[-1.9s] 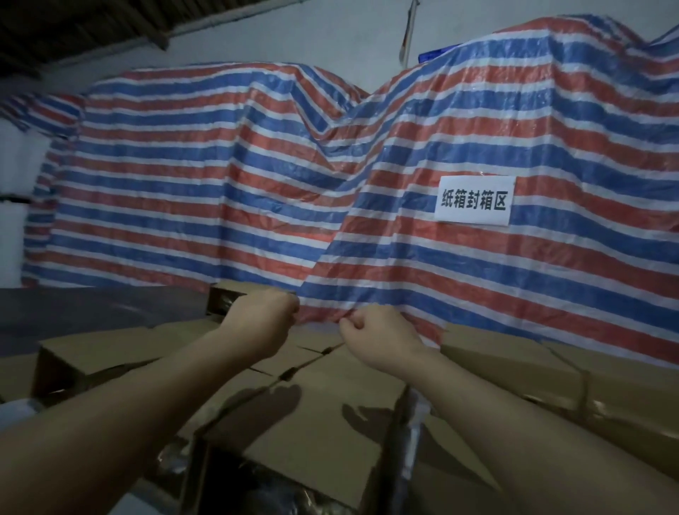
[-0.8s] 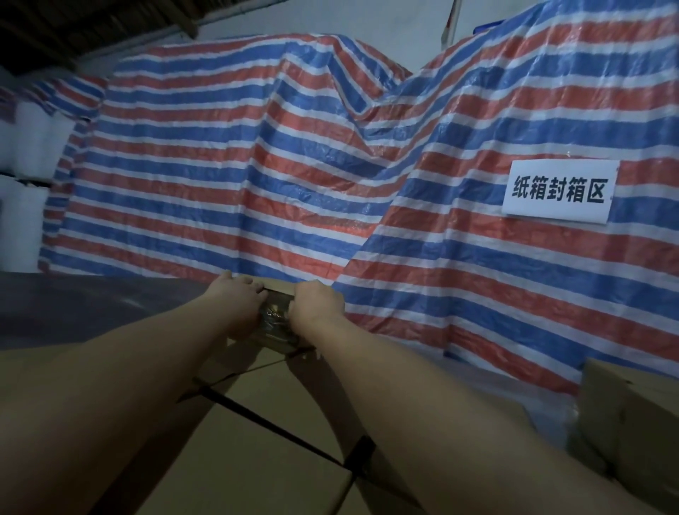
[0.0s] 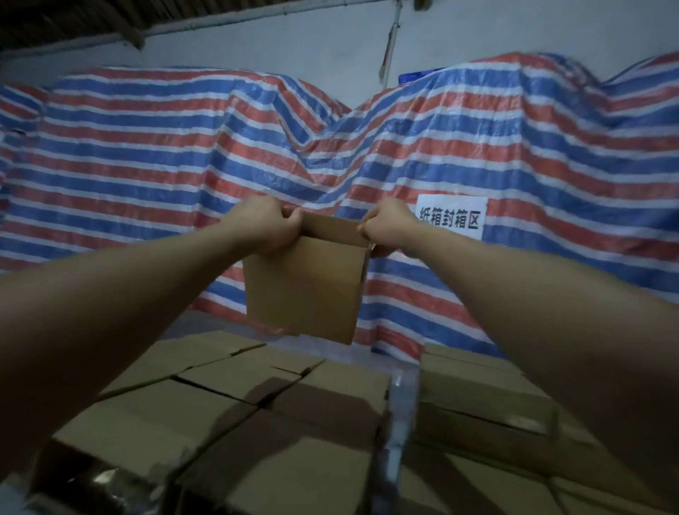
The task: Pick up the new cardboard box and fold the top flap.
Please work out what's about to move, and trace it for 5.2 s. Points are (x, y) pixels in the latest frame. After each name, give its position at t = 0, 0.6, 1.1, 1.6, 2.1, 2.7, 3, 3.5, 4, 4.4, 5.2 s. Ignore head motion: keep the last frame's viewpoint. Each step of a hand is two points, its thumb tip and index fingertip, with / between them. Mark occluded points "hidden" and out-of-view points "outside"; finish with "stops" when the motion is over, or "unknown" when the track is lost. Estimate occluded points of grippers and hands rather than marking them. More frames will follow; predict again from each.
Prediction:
brown cardboard box: (306, 278) outside hidden hidden hidden hidden hidden hidden hidden outside outside
left hand: (301, 209)/(285, 233) (634, 130)/(619, 190) outside outside outside outside outside outside outside outside outside
right hand: (368, 231)/(364, 239) outside outside outside outside outside outside outside unknown

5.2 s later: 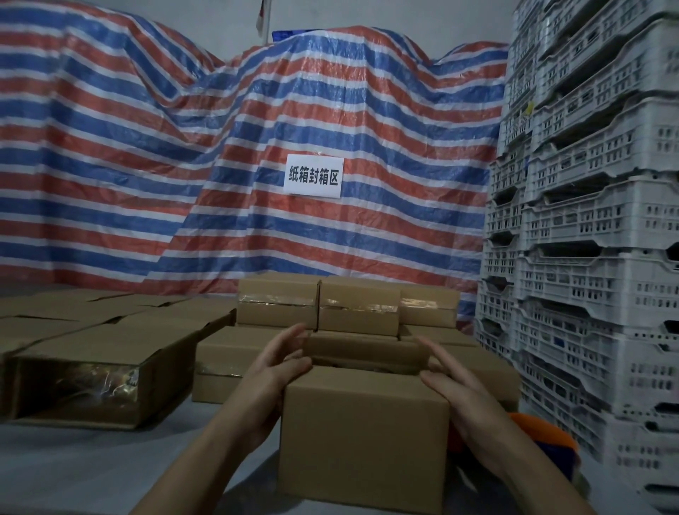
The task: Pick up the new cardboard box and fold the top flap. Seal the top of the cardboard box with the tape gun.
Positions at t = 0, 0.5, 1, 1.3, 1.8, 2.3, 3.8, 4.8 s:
orange and blue tape gun: (535, 446) (535, 446) (535, 446) (508, 452) (492, 444) (422, 302) (392, 337) (373, 348)
left hand: (310, 359)/(313, 328) (309, 349)/(331, 337) (400, 387)/(387, 355) (399, 388)/(387, 355) (402, 387)/(383, 347) (353, 313)/(374, 342) (285, 333)/(288, 345) (304, 390)/(311, 411)
right hand: (414, 367)/(410, 335) (418, 370)/(404, 368) (430, 354)/(407, 363) (465, 414)/(495, 421) (468, 401)/(503, 430) (420, 251)/(412, 277) (367, 288)/(377, 316) (343, 311)/(359, 325)

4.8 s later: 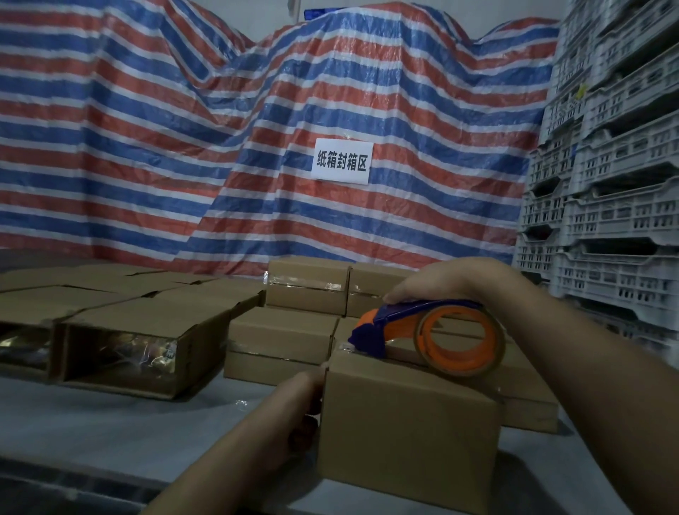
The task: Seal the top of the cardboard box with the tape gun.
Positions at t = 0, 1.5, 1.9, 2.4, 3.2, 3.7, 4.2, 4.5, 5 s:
brown cardboard box: (408, 430) (421, 430) (420, 431) (414, 429) (395, 419) stops
orange and blue tape gun: (433, 336) (522, 355) (536, 353) (578, 377) (619, 374) (558, 419) (524, 435) (580, 448) (580, 448)
left hand: (337, 374)/(343, 396) (359, 309)/(353, 325) (436, 389)/(418, 349) (451, 392)/(405, 376) (494, 414)/(454, 362) (495, 414)/(460, 356) (494, 413)/(466, 351) (495, 414)/(471, 355) (494, 437)/(457, 354)
right hand: (379, 297)/(395, 313) (448, 315)/(477, 333) (458, 309)/(491, 331) (492, 323)/(538, 352) (514, 338)/(567, 341) (496, 380)/(539, 379) (491, 410)/(542, 438) (510, 320)/(511, 349) (463, 321)/(438, 314)

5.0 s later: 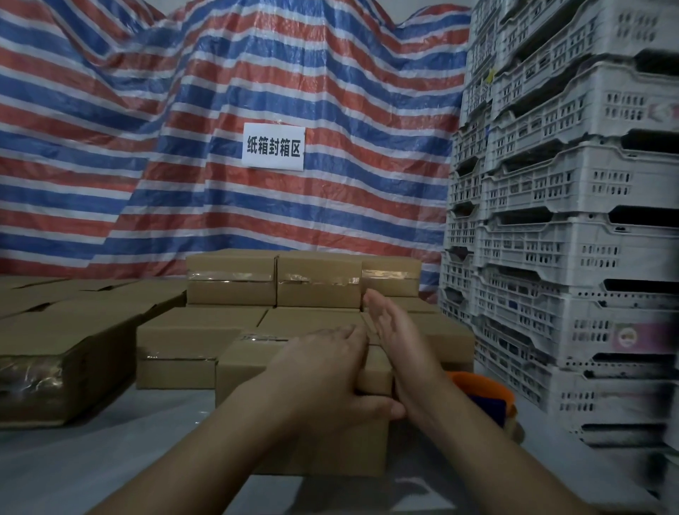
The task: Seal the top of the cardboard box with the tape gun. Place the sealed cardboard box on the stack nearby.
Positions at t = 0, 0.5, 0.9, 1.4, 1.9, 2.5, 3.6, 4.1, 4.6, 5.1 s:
brown cardboard box: (303, 406) (304, 407) (304, 405) (417, 252) (416, 267) (400, 284) stops
brown cardboard box: (48, 366) (48, 366) (48, 366) (48, 366) (48, 366) (48, 366) (48, 366) (48, 366) (48, 366) outside
left hand: (403, 405)/(374, 330) (307, 332)/(292, 266) (253, 398)/(248, 344) (382, 214)/(373, 219) (401, 276)/(392, 232) (385, 265)/(373, 263) (285, 246)/(266, 275) (84, 306)/(71, 342) outside outside
right hand: (375, 298)/(356, 293) (400, 343)/(385, 332) (347, 400)/(377, 333) (461, 230)/(452, 240) (443, 236)/(447, 251) (424, 255)/(420, 271) (325, 220)/(331, 246) (175, 294)/(181, 327) (48, 329)/(79, 310) (50, 357)/(56, 334)

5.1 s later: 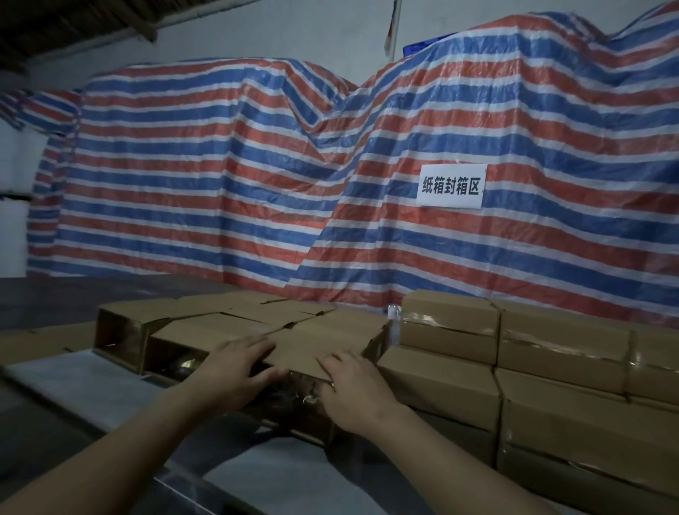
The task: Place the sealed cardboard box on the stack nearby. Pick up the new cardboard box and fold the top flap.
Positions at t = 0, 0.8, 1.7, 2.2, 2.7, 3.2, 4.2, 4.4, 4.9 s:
brown cardboard box: (297, 384) (335, 375) (663, 511) outside outside outside outside outside outside
left hand: (285, 367)/(277, 335) (295, 269)/(298, 278) (543, 359)/(592, 395) (553, 392)/(598, 430) (577, 409)/(620, 448) (574, 421)/(588, 439) (542, 393)/(555, 415) (564, 402)/(576, 420) (539, 416)/(557, 422)
right hand: (318, 378)/(317, 356) (382, 306)/(386, 308) outside/(678, 439) outside outside outside outside outside outside/(674, 451)

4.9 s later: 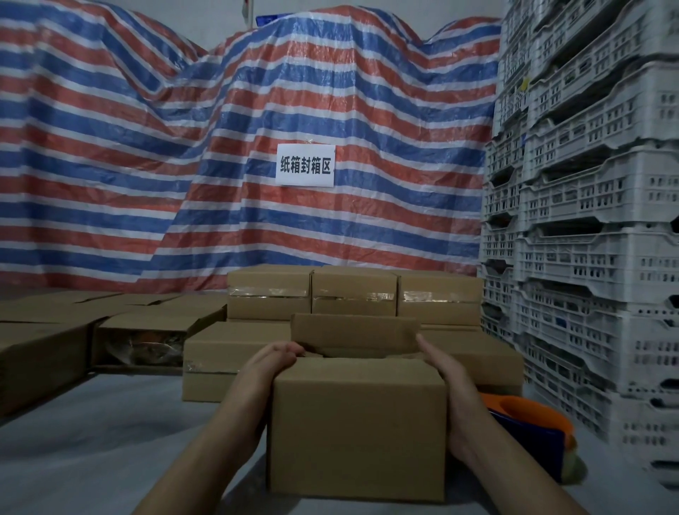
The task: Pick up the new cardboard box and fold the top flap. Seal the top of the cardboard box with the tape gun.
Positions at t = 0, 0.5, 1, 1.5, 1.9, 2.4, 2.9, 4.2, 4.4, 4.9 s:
orange and blue tape gun: (526, 433) (526, 433) (526, 433) (526, 433) (491, 425) (497, 353) (367, 302) (352, 309) (388, 311) hidden
left hand: (294, 351)/(308, 353) (287, 350)/(298, 327) (288, 348)/(310, 353) (371, 384)/(368, 337) (368, 380)/(361, 341) (336, 327)/(340, 346) (302, 311)/(318, 329) (285, 307)/(286, 312) unknown
right hand: (411, 335)/(384, 354) (409, 342)/(397, 325) (403, 349)/(384, 356) (408, 335)/(391, 345) (460, 397)/(495, 412) (491, 304)/(516, 358) (356, 252)/(353, 281) (337, 261)/(340, 285) (366, 265)/(363, 275) unknown

